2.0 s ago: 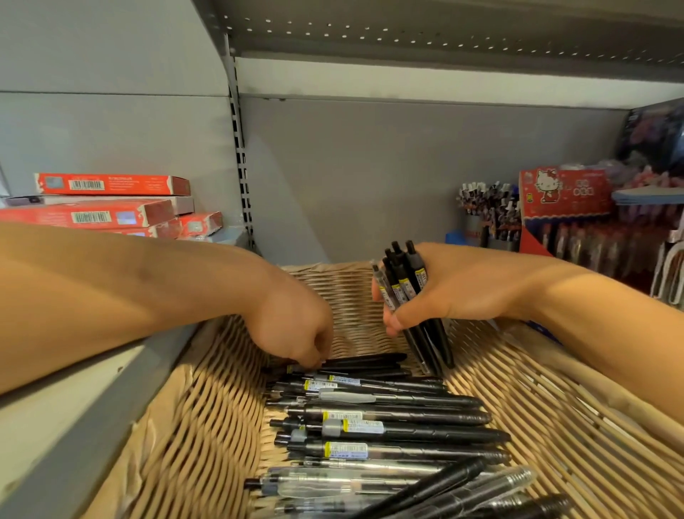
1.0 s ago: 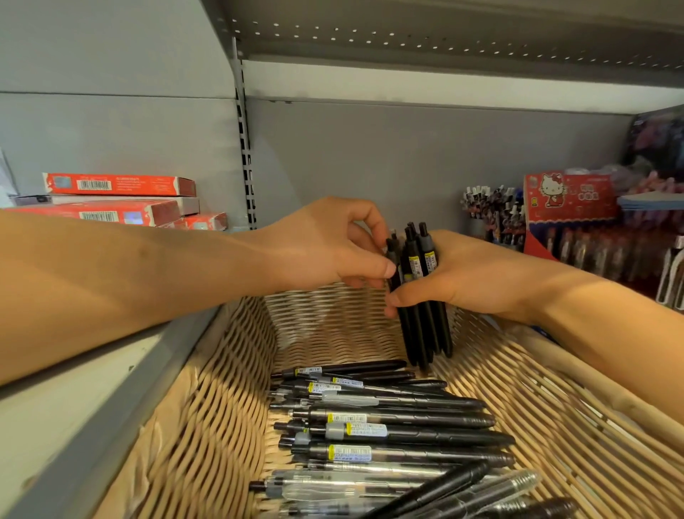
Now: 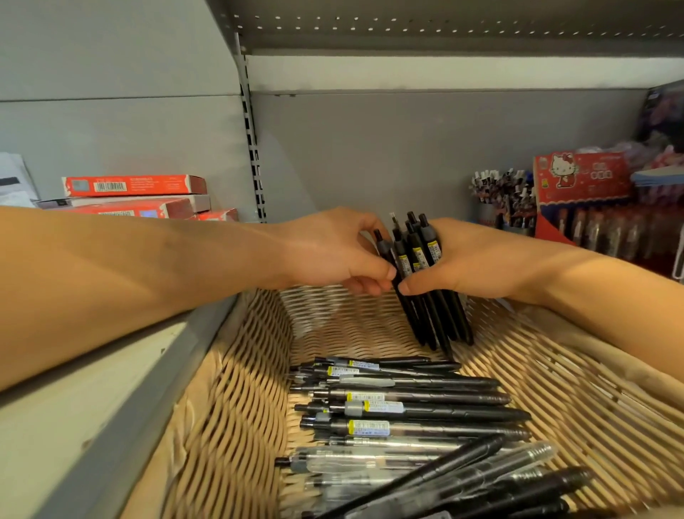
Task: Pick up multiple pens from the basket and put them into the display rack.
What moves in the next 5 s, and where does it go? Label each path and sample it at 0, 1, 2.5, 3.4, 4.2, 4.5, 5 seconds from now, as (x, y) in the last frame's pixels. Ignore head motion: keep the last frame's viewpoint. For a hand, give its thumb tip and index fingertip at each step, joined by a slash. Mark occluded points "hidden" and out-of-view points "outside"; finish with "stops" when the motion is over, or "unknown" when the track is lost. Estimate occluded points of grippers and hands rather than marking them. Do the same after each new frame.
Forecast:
bunch of black pens: (425, 285) (248, 145) hidden hidden hidden hidden hidden
left hand: (395, 274)/(396, 253) outside unknown
right hand: (393, 289)/(391, 270) (183, 118)/(146, 90) unknown

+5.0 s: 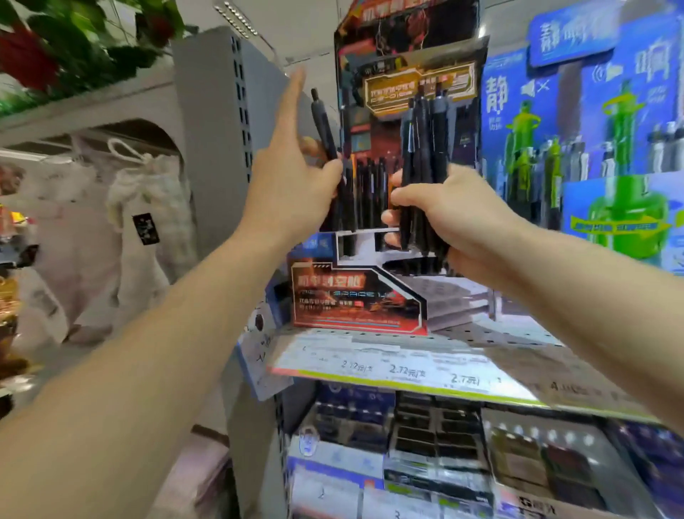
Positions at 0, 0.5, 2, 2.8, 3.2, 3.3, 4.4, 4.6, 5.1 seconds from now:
bunch of black pens: (426, 177) (387, 201) (381, 200) (399, 196) (395, 199) (394, 199) (387, 197) (388, 191) (410, 203)
black retractable pen: (331, 158) (309, 167) hidden hidden hidden hidden hidden hidden hidden
black retractable pen: hidden hidden hidden (321, 163) (304, 172) (305, 171) (319, 195) hidden hidden
translucent gray pen: hidden hidden hidden hidden hidden hidden (358, 191) (358, 190) (333, 169)
left hand: (339, 154)/(292, 63) (316, 169)/(299, 105) (333, 176)/(336, 141) (315, 126)/(295, 87) (299, 133)/(290, 102) (298, 129)/(293, 100) (326, 145)/(319, 122) (341, 129)/(342, 122) (316, 155)/(282, 107)
right hand: (391, 197)/(389, 185) (359, 212)/(358, 202) (354, 211)/(351, 201) (367, 209)/(365, 200) (371, 208)/(371, 196) (369, 210)/(370, 197) (354, 211)/(359, 200) (354, 202)/(357, 190) (382, 209)/(379, 203)

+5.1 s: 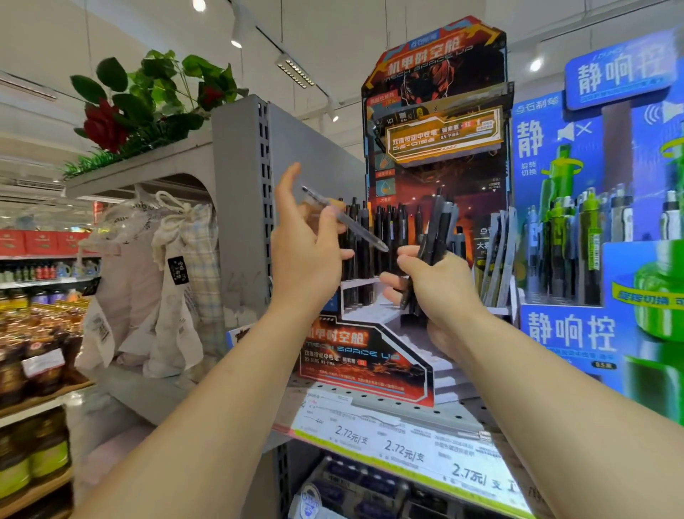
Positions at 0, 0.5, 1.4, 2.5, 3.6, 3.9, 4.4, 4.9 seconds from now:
bunch of black pens: (430, 253) (418, 256) (401, 250) (405, 246) (398, 247) (386, 238) (398, 243) (398, 244)
translucent gray pen: (345, 219) (342, 239) hidden hidden hidden hidden hidden hidden
black retractable pen: hidden hidden (386, 250) (333, 228) (348, 245) hidden hidden hidden
black retractable pen: hidden hidden hidden hidden hidden (363, 238) (301, 224) (317, 235)
left hand: (328, 207)/(296, 163) (331, 207)/(311, 162) (360, 204)/(359, 180) (322, 188)/(318, 165) (353, 216)/(361, 191) (344, 198)/(342, 173) (289, 185)/(272, 158) (310, 188)/(314, 169)
right hand: (400, 258)/(396, 252) (395, 260)/(392, 253) (377, 248)/(376, 248) (382, 242)/(387, 234) (384, 244)/(378, 239) (358, 237)/(356, 232) (377, 234)/(368, 235) (376, 238)/(371, 233)

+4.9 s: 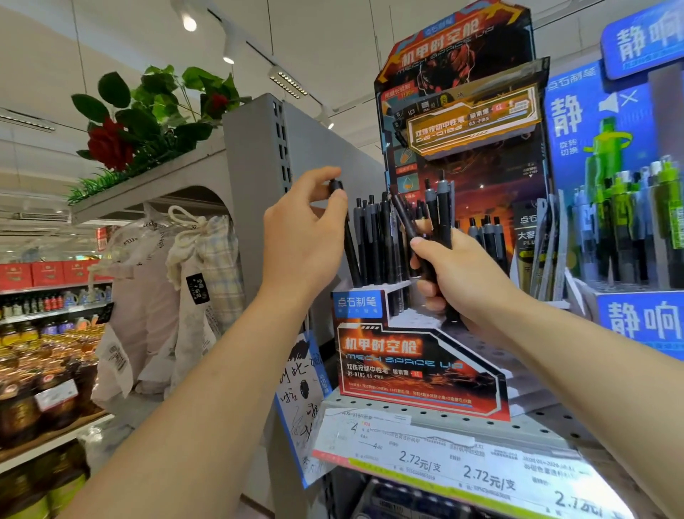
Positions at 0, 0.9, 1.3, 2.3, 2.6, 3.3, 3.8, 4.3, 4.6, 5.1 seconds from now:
bunch of black pens: (437, 241) (429, 235) (435, 232) (424, 246) (416, 249) (425, 231) (413, 241) hidden hidden hidden
black retractable pen: hidden (388, 229) (330, 216) (364, 245) hidden hidden hidden hidden hidden hidden
black retractable pen: hidden hidden hidden hidden hidden (362, 248) (365, 234) (376, 244) hidden hidden
black retractable pen: hidden hidden hidden hidden hidden hidden hidden (424, 238) (390, 233) (324, 235)
left hand: (337, 188)/(340, 166) (372, 193)/(356, 166) (310, 181)/(281, 144) (375, 233)/(368, 188) (371, 230)/(355, 187) (336, 214)/(302, 180) (354, 201)/(343, 161) (391, 231)/(378, 185) (379, 216)/(356, 178) (308, 200)/(279, 170)
right hand: (411, 236)/(405, 231) (397, 243)/(385, 225) (407, 226)/(390, 225) (411, 238)/(390, 235) (399, 242)/(388, 247) (404, 230)/(389, 236) (406, 232)/(404, 209) (418, 243)/(405, 214) (394, 251)/(390, 228) (369, 305)/(381, 211)

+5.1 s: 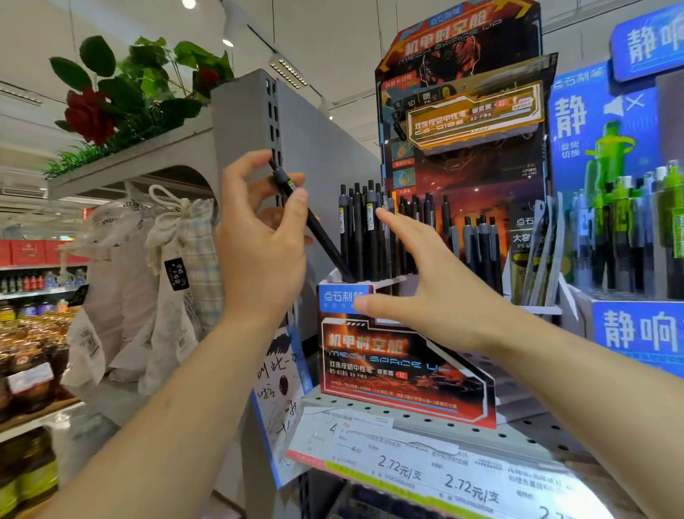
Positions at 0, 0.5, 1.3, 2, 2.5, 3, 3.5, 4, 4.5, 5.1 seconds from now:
black retractable pen: (312, 223) (318, 224) (334, 236) (366, 220) hidden hidden hidden hidden hidden hidden
left hand: (297, 185)/(268, 150) (316, 186)/(300, 153) (349, 223)/(341, 173) (672, 295)/(639, 258) unknown
right hand: (356, 300)/(374, 203) (355, 314)/(374, 201) (358, 313)/(380, 201) outside unknown

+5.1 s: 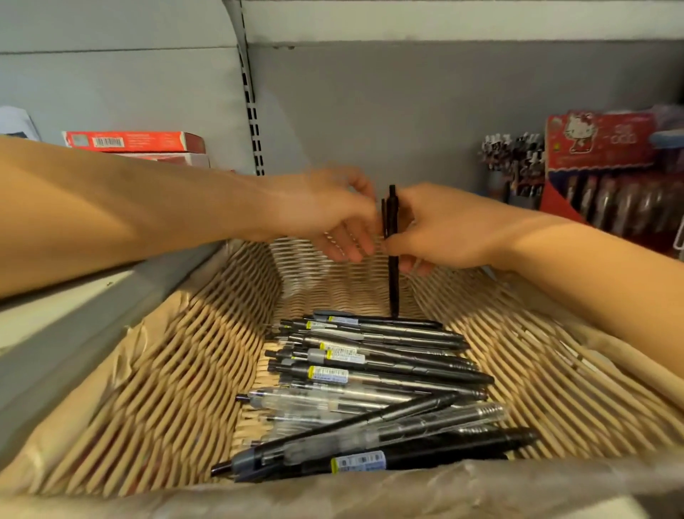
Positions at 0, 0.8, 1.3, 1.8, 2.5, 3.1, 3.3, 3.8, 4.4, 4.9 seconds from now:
black retractable pen: hidden hidden (365, 324) (365, 324) (374, 286) (377, 259) hidden hidden hidden hidden
black retractable pen: hidden hidden hidden hidden hidden (366, 326) (366, 326) (369, 324) (379, 256) hidden
left hand: (378, 226)/(378, 216) (365, 227)/(373, 197) (374, 220)/(379, 184) (346, 287)/(356, 280) (358, 258)/(365, 242) (364, 238)/(380, 181) (340, 276)/(363, 255) (325, 310)/(344, 310) (374, 219)/(376, 192) (354, 292)/(365, 296)
right hand: (375, 245)/(371, 240) (361, 232)/(354, 224) (371, 224)/(352, 189) (376, 221)/(359, 182) (371, 229)/(356, 200) (364, 226)/(342, 186) (364, 225)/(348, 199) (370, 216)/(372, 212) (362, 224)/(364, 205) (371, 231)/(378, 230)

